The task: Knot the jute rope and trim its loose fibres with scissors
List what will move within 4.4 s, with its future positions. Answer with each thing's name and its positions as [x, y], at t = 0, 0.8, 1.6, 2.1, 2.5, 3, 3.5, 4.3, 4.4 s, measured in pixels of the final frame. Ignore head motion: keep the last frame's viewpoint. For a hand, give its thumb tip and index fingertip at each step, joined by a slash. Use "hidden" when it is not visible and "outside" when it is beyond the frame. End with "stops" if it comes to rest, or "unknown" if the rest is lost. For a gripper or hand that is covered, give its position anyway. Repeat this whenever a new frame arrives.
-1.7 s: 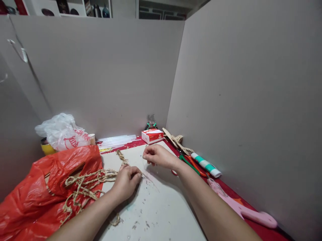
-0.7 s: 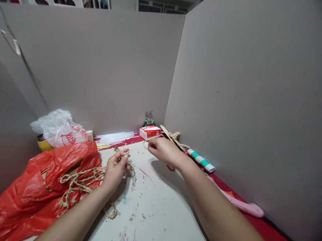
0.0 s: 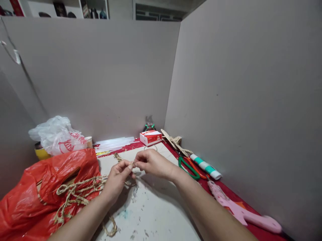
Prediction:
braided jute rope: [130, 179] [129, 181] [132, 178] [122, 165] [133, 175] [120, 161] [133, 176] [122, 161] [122, 161]
thin jute strand: [137, 174] [139, 175] [136, 166] [139, 172] [134, 167] [140, 172] stops
left hand: [133, 164]/[134, 168] [135, 166]/[132, 167] [134, 166]/[132, 164] [134, 173]/[137, 176] [130, 168]/[131, 168] [134, 172]/[135, 175] [130, 170]/[132, 172] [136, 174]/[137, 177] [136, 173]/[137, 176]
right hand: [138, 163]/[138, 167] [143, 160]/[145, 163] [140, 165]/[140, 169] [138, 163]/[138, 167] [138, 169]/[139, 173] [139, 159]/[138, 162] [134, 170]/[133, 174] [139, 163]/[139, 167] [139, 163]/[139, 166]

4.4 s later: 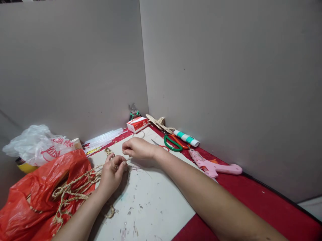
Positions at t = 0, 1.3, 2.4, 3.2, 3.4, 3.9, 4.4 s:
braided jute rope: [109, 155] [122, 165] [120, 165] stops
thin jute strand: [128, 161] [136, 168] hidden hidden hidden hidden hidden
left hand: [125, 162]/[126, 165] [121, 156]/[119, 156] [119, 156]/[118, 158] [117, 155]/[116, 155] stops
right hand: [126, 153]/[127, 156] [124, 159]/[124, 159] [118, 158]/[121, 156] [119, 157]/[119, 159] [119, 158]/[120, 160] [120, 157]/[121, 160] [117, 161]/[120, 160]

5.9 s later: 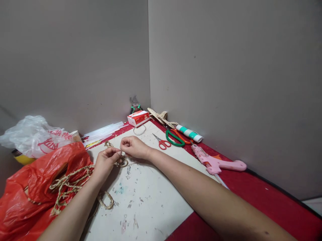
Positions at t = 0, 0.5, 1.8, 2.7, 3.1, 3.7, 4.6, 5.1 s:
thin jute strand: hidden [137, 163] hidden hidden hidden hidden [122, 169] [123, 168]
left hand: [123, 152]/[122, 153] [123, 152]/[122, 153] [121, 154]/[118, 155] [121, 158]/[120, 160] [118, 153]/[116, 156] [118, 153]/[116, 154] [115, 150]/[113, 154] [116, 149]/[115, 154]
right hand: [122, 149]/[123, 151] [126, 154]/[126, 156] [122, 156]/[125, 158] [122, 154]/[124, 156] [119, 159]/[120, 155] [117, 160]/[122, 160] [121, 151]/[123, 151] [118, 151]/[122, 151]

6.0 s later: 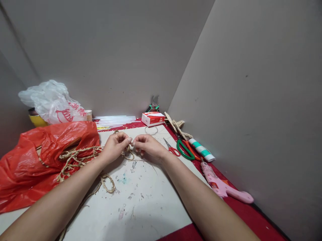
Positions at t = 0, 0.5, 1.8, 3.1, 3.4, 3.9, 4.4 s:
left hand: [132, 139]/[129, 143] [134, 143]/[130, 141] [134, 145]/[132, 147] [134, 148]/[133, 146] [131, 149]/[132, 149] [134, 145]/[130, 145] [135, 147]/[131, 147]

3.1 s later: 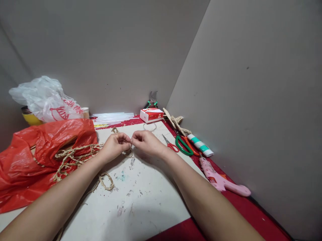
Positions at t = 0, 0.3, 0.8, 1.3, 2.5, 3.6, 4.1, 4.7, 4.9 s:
braided jute rope: [128, 152] [127, 154] [128, 151] [128, 151] [126, 150] [129, 150] [129, 150] [127, 146] [126, 145]
left hand: [132, 146]/[130, 143] [129, 146]/[130, 146] [132, 142]/[128, 143] [133, 144]/[129, 144] [132, 141]/[126, 140] [126, 141]/[128, 145] [126, 142]/[127, 145] [125, 134]/[120, 134] [125, 132]/[118, 132]
right hand: [133, 141]/[135, 145] [131, 144]/[132, 148] [134, 140]/[131, 142] [134, 142]/[132, 145] [134, 143]/[134, 147] [132, 141]/[130, 140] [131, 141]/[131, 141] [136, 138]/[134, 138] [135, 137]/[135, 138]

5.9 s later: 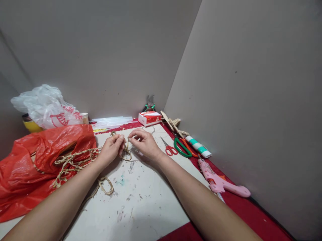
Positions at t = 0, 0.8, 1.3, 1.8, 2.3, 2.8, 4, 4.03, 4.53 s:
braided jute rope: [125, 151] [127, 153] [126, 152] [126, 148] [125, 148] [126, 149] [118, 146] stops
thin jute strand: [133, 161] [133, 161] [133, 161] [134, 160] hidden hidden [144, 159] [145, 159] [152, 161]
left hand: [127, 137]/[125, 145] [129, 142]/[126, 148] [129, 141]/[126, 147] [125, 135]/[122, 139] [125, 134]/[123, 140] [125, 135]/[122, 139] [138, 163]/[140, 162] [138, 163]/[140, 162] [148, 163]/[147, 164]
right hand: [131, 139]/[129, 140] [128, 137]/[132, 142] [129, 139]/[132, 141] [129, 139]/[131, 142] [128, 143]/[131, 148] [129, 142]/[130, 146] [140, 131]/[140, 136] stops

